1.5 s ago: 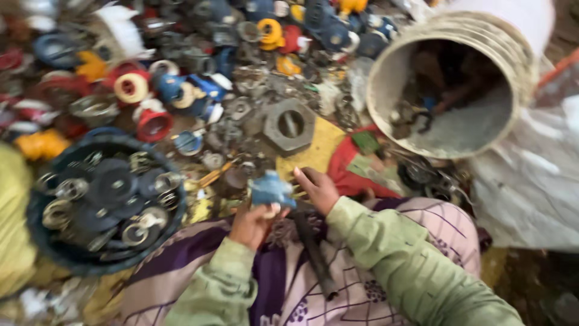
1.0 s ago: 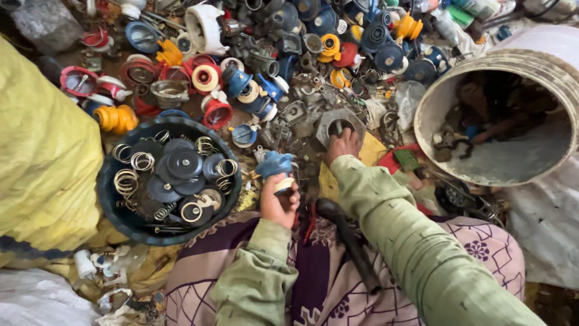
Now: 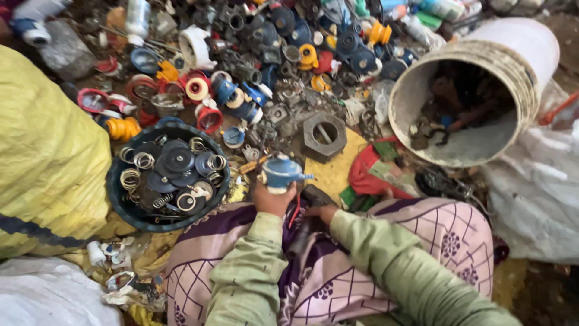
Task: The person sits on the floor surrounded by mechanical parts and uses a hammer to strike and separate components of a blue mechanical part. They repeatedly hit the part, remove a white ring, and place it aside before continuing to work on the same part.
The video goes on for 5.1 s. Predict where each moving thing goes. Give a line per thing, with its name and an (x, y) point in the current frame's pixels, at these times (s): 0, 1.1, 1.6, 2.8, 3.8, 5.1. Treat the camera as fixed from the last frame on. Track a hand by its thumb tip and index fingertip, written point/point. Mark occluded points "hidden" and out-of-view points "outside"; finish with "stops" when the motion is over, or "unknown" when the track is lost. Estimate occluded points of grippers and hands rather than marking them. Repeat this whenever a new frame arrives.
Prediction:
blue gas regulator: (281, 172) (309, 153) (302, 155) (298, 152) (302, 148) (311, 152)
steel hammer: (306, 222) (439, 122) (362, 136) (362, 138) (356, 138) (402, 100)
left hand: (295, 181)/(276, 172) (312, 164)/(302, 170) (305, 168)/(298, 171) (305, 163)/(289, 156) (309, 159)/(295, 154) (312, 163)/(297, 157)
right hand: (305, 207)/(304, 212) (380, 156)/(377, 168) (328, 159)/(332, 178) (326, 158)/(333, 179) (326, 160)/(334, 182) (375, 154)/(371, 170)

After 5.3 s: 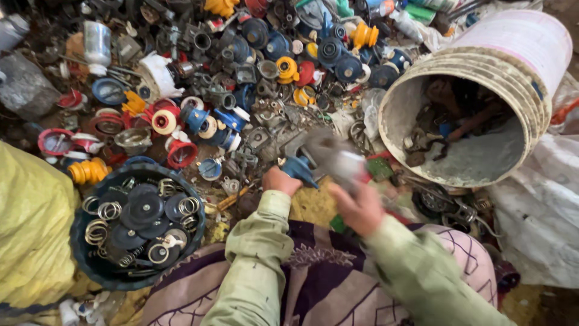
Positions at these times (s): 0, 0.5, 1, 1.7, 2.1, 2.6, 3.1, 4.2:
steel hammer: (344, 177) (390, 175) (374, 174) (377, 177) (329, 174) (314, 171) (321, 173) (344, 160)
left hand: (300, 183)/(283, 176) (298, 181)/(281, 174) (296, 181)/(281, 175) (293, 183)/(277, 176) (291, 181)/(275, 175) (292, 179)/(278, 174) (292, 179)/(277, 173) (287, 178)/(274, 170)
right hand: (331, 186)/(338, 199) (369, 191)/(361, 194) (366, 191)/(357, 203) (359, 197)/(354, 198) (331, 183)/(332, 204) (311, 176)/(315, 197) (313, 180)/(322, 195) (344, 178)/(342, 196)

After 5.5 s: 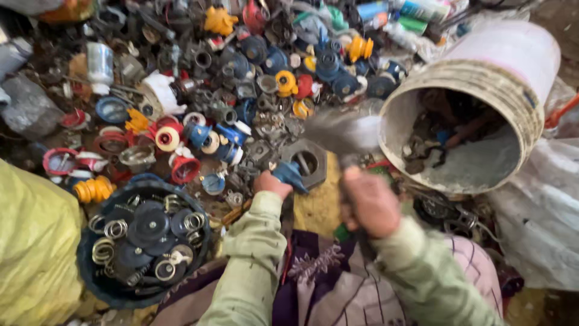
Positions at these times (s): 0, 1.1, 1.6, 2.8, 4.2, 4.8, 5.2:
blue gas regulator: (288, 174) (283, 157) (270, 200) (275, 209) (320, 214) (307, 224) (306, 219)
steel hammer: (348, 158) (308, 182) (351, 242) (293, 266) stops
left hand: (289, 184)/(275, 175) (287, 186)/(276, 182) (264, 198)/(256, 188) (286, 226)/(265, 193) (304, 233)/(302, 214) (315, 243)/(299, 210) (309, 231)/(297, 211)
right hand: (349, 178)/(344, 197) (307, 183)/(316, 206) (336, 215)/(344, 230) (313, 223)/(324, 227) (341, 194)/(325, 211) (333, 204)/(320, 238) (331, 205)/(323, 229)

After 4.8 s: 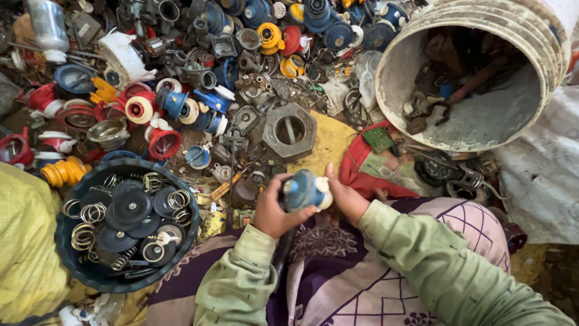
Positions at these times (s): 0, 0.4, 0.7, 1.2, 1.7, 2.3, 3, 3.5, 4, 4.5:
blue gas regulator: (303, 191) (302, 187) (295, 185) (269, 175) (276, 159) (280, 161) stops
steel hammer: (285, 243) (285, 243) (285, 243) (287, 229) (298, 217) (304, 168) (227, 172) (246, 167) (262, 168) (252, 145)
white plastic ring: (324, 194) (320, 188) (314, 187) (282, 169) (288, 149) stops
left hand: (312, 210)/(294, 178) (306, 199)/(292, 178) (292, 190)/(293, 174) (256, 168)/(266, 166) (273, 159)/(274, 155) (301, 173)/(268, 154) (301, 169)/(276, 156) (299, 170)/(272, 157) (299, 168)/(270, 151) (298, 172)/(271, 161)
right hand: (330, 169)/(318, 204) (328, 170)/(320, 196) (326, 173)/(328, 192) (295, 210)/(292, 222) (299, 213)/(299, 220) (338, 175)/(338, 151) (326, 185)/(326, 150) (316, 185)/(310, 150) (316, 187)/(309, 151) (326, 178)/(327, 149)

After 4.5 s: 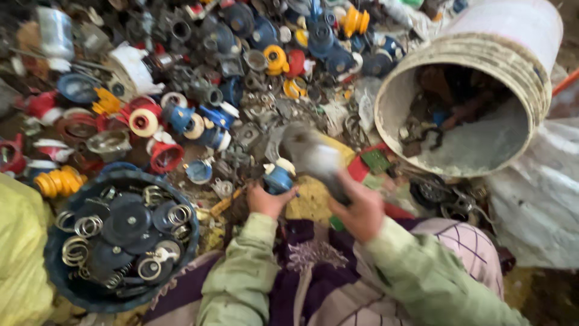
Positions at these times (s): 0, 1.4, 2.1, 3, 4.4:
steel hammer: (327, 174) (308, 180) (302, 182) (330, 168) (303, 180)
right hand: (328, 197)/(330, 169) (318, 203)/(316, 166) (313, 206)/(308, 169) (331, 191)/(336, 155) (314, 203)/(308, 169)

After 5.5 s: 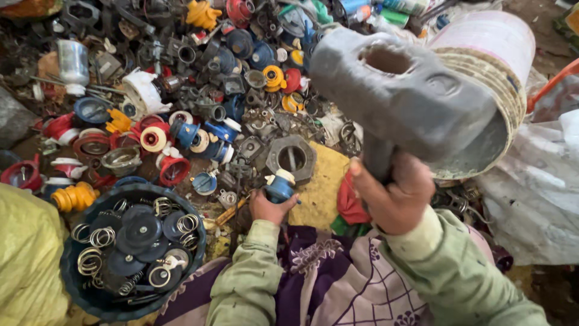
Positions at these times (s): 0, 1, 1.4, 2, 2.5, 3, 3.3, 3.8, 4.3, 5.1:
blue gas regulator: (280, 187) (274, 187) (273, 185) (244, 182) (265, 185) (259, 184) (300, 209) (299, 235) stops
steel hammer: (387, 131) (312, 183) (350, 196) (347, 243) (349, 254) stops
white plastic ring: (285, 177) (285, 162) (285, 156) stops
small metal spring ring: hidden hidden hidden hidden hidden (268, 198) (268, 198) (262, 202) (272, 202) (87, 231)
left hand: (296, 197)/(270, 192) (292, 194)/(269, 193) (291, 192)/(263, 182) (256, 191)/(226, 170) (270, 192)/(252, 175) (256, 191)/(241, 172) (308, 210)/(291, 202) (266, 207)/(261, 206) (282, 215)/(277, 210) (95, 231)/(85, 230)
right hand: (357, 172)/(369, 165) (317, 203)/(310, 174) (351, 211)/(353, 182) (326, 234)/(326, 218) (321, 216)/(328, 208) (322, 207)/(324, 201) (320, 190)/(325, 185) (309, 205)/(312, 200) (308, 207)/(311, 201) (308, 201)/(310, 195)

